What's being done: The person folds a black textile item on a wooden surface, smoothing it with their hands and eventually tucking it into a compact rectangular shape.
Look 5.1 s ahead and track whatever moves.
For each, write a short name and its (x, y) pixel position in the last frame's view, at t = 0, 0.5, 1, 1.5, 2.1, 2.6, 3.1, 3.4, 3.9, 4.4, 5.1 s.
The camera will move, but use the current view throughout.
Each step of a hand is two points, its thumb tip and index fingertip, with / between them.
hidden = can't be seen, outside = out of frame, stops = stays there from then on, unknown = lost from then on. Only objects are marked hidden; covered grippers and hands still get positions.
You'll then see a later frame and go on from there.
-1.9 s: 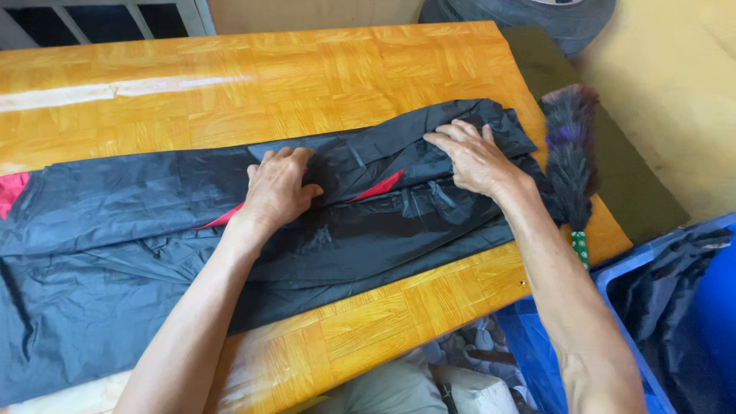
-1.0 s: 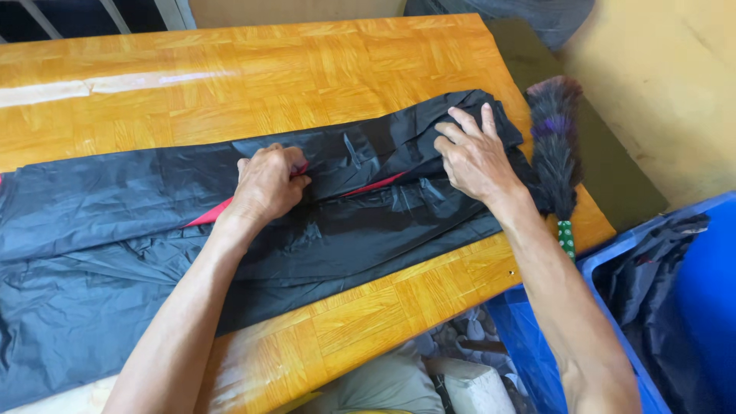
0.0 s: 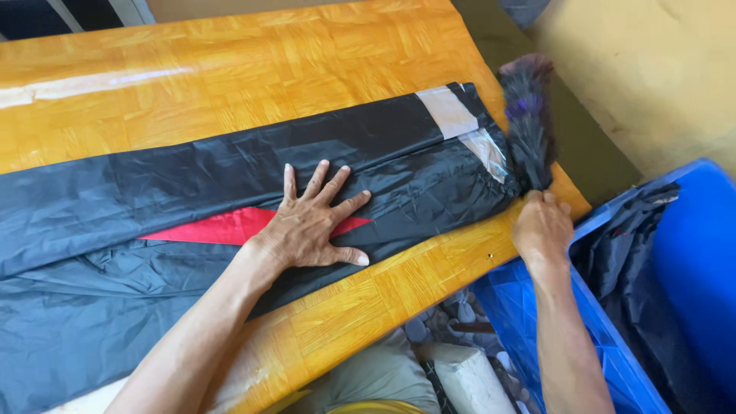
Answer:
black garment with red and grey panels: (207, 230) (211, 227) (233, 233) (246, 224) (239, 231) (245, 227) (249, 230) (234, 232) (219, 239) stops
left hand: (370, 264)/(367, 196) (371, 262)/(367, 194) (366, 264)/(356, 183) (303, 291)/(255, 227) (232, 302)/(170, 254) (240, 270)/(204, 224) (240, 215)/(192, 166) (239, 212)/(195, 162) (216, 200)/(169, 157) (220, 197)/(167, 157) (220, 194)/(164, 154)
right hand: (520, 215)/(532, 205) (428, 161)/(440, 135) (337, 143)/(335, 103) (261, 148)/(250, 126) (309, 271)/(306, 267) (312, 230)/(309, 186) (312, 236)/(311, 189) (224, 200)/(226, 155) (222, 185)/(226, 144) (369, 117)/(389, 93) (362, 120)/(383, 92)

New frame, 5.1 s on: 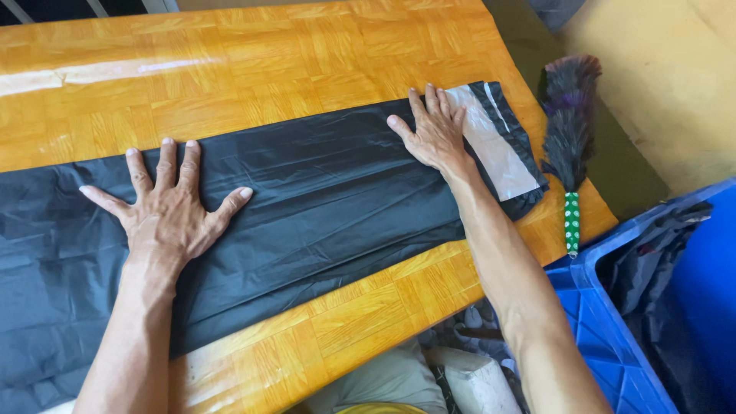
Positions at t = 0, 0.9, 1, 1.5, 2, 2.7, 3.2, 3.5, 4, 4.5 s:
black garment with red and grey panels: (247, 228) (239, 229) (240, 230) (254, 225) (273, 222) (272, 219) (263, 222) (264, 221) (266, 220) (273, 219)
left hand: (248, 186)/(193, 143) (239, 193)/(189, 148) (239, 193)/(189, 148) (235, 189)/(188, 148) (145, 187)/(86, 166) (52, 201)/(12, 174) (44, 203)/(0, 183) (11, 205)/outside (0, 208)/outside (55, 207)/(10, 190)
right hand: (390, 117)/(411, 90) (307, 154)/(320, 123) (350, 152)/(364, 124) (301, 152)/(311, 121) (184, 185)/(192, 144) (170, 201)/(188, 149) (57, 223)/(48, 185) (19, 256)/(36, 190) (25, 259)/(38, 188) (56, 244)/(46, 188)

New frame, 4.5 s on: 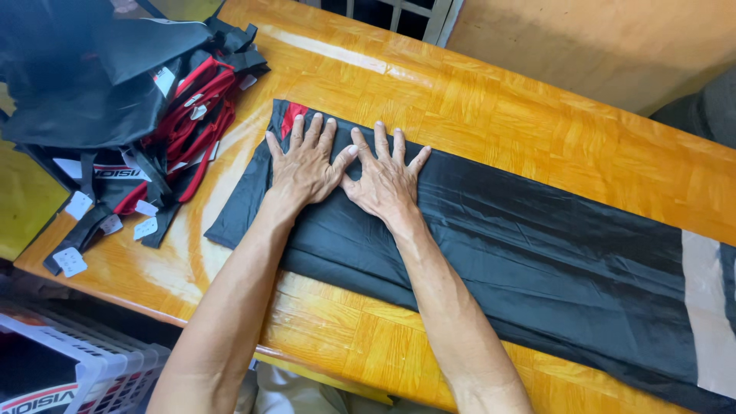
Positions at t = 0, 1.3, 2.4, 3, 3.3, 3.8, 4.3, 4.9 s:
left hand: (357, 147)/(334, 122) (327, 193)/(304, 152) (247, 194)/(219, 165) (213, 218)/(216, 218) (245, 179)/(235, 187) (363, 189)/(369, 158) (383, 166)/(367, 137) (392, 156)/(383, 130)
right hand: (342, 169)/(354, 133) (334, 236)/(365, 181) (325, 263)/(350, 189) (328, 262)/(353, 189) (328, 263)/(354, 189) (328, 264)/(355, 192) (329, 263)/(364, 184) (355, 231)/(384, 174)

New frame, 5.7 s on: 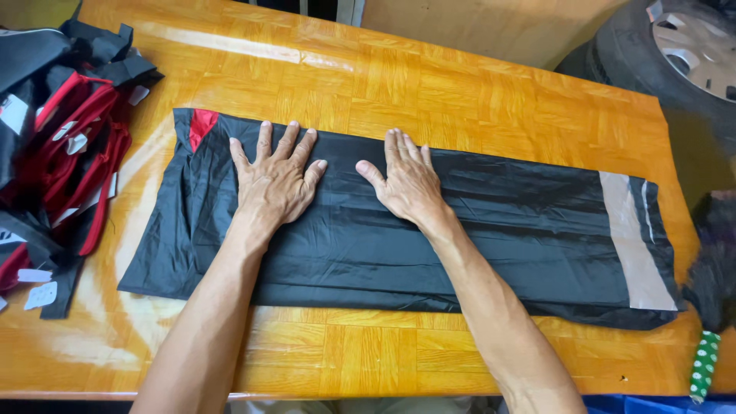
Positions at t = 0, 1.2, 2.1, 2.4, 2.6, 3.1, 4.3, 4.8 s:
black garment with red and grey panels: (397, 227) (408, 227) (382, 226) (374, 224) (373, 224) (374, 225) (400, 229) (424, 228)
left hand: (323, 162)/(314, 132) (318, 146)/(300, 99) (352, 173)/(324, 134) (354, 175)/(325, 135) (356, 176)/(324, 134) (358, 177)/(322, 133) (397, 224)/(392, 157) (402, 264)/(414, 196)
right hand: (359, 164)/(389, 133) (309, 172)/(321, 137) (452, 171)/(466, 148) (494, 176)/(508, 155) (517, 177)/(528, 158) (580, 180)/(596, 168) (408, 247)/(436, 197) (502, 264)/(526, 219)

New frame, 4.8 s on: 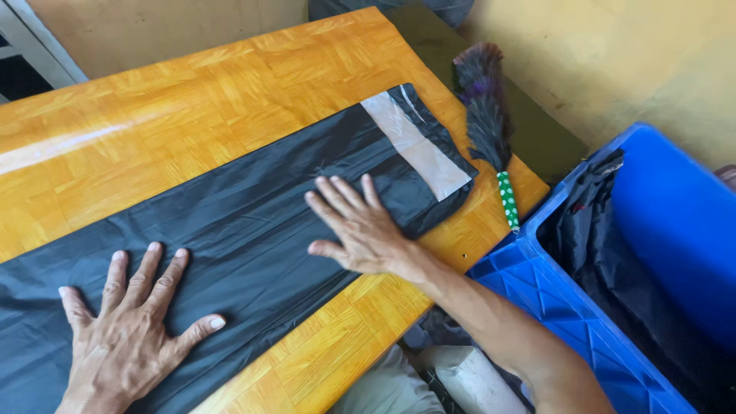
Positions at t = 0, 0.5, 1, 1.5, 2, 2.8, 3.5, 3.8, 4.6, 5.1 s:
black garment with red and grey panels: (213, 276) (205, 282) (200, 289) (214, 274) (223, 270) stops
left hand: (219, 322)/(183, 251) (223, 319)/(187, 250) (216, 312)/(181, 257) (201, 296)/(149, 249) (75, 280)/outside (243, 309)/(176, 278) outside outside outside outside
right hand: (309, 249)/(307, 193) (398, 167)/(410, 139) (185, 233)/(184, 190) (162, 235)/(175, 188) (159, 243)/(170, 192) stops

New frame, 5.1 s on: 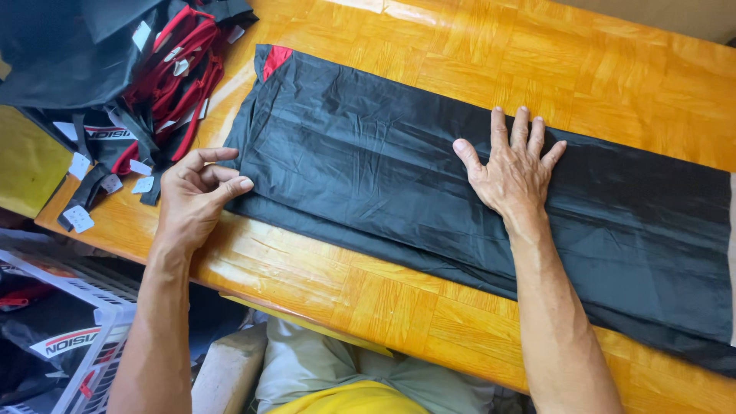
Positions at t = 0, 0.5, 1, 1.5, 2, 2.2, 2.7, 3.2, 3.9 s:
left hand: (251, 180)/(235, 149) (249, 175)/(239, 156) (256, 179)/(242, 156) (371, 223)/(363, 170) (249, 172)/(228, 141) (235, 180)/(214, 149) (245, 184)/(225, 150) (239, 181)/(226, 147) (253, 181)/(230, 159)

